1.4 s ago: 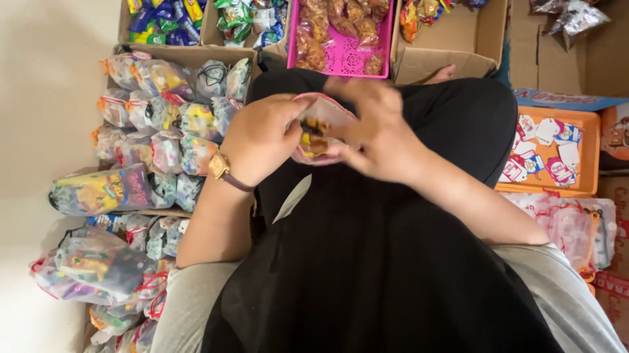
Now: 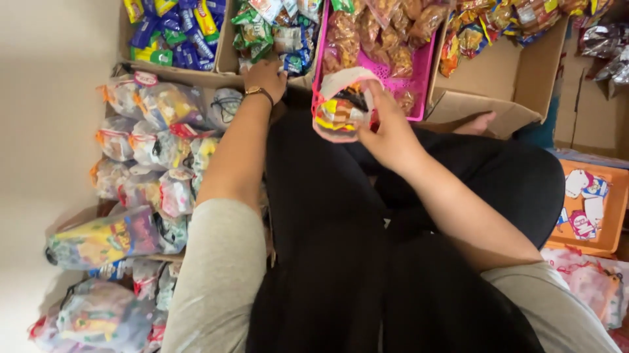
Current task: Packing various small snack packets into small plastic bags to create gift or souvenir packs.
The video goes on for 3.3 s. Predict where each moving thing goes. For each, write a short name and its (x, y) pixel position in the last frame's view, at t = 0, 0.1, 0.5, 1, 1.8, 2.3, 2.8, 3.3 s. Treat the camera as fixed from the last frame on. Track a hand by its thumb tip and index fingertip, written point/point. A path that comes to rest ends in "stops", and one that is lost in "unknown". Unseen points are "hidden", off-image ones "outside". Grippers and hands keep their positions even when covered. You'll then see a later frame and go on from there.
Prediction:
translucent drawstring gift bag with snacks: (343, 105) (340, 106) (337, 105) (346, 111) (366, 165) (360, 178) (367, 201) (360, 198)
blue and green snack packet: (295, 64) (295, 64) (302, 68) (287, 51) (365, 213) (364, 230) (358, 206) (345, 182)
left hand: (285, 70)/(284, 64) (289, 74)/(291, 70) (293, 80)/(300, 81) (272, 61)/(277, 47) (334, 214)/(351, 216) (329, 230)/(354, 228) (347, 217)/(354, 205) (344, 197)/(333, 195)
right hand: (356, 122)/(367, 80) (354, 124)/(364, 82) (350, 123)/(357, 83) (359, 131)/(370, 89) (366, 193)/(378, 140) (371, 211)/(380, 152) (369, 225)/(365, 168) (370, 227)/(353, 178)

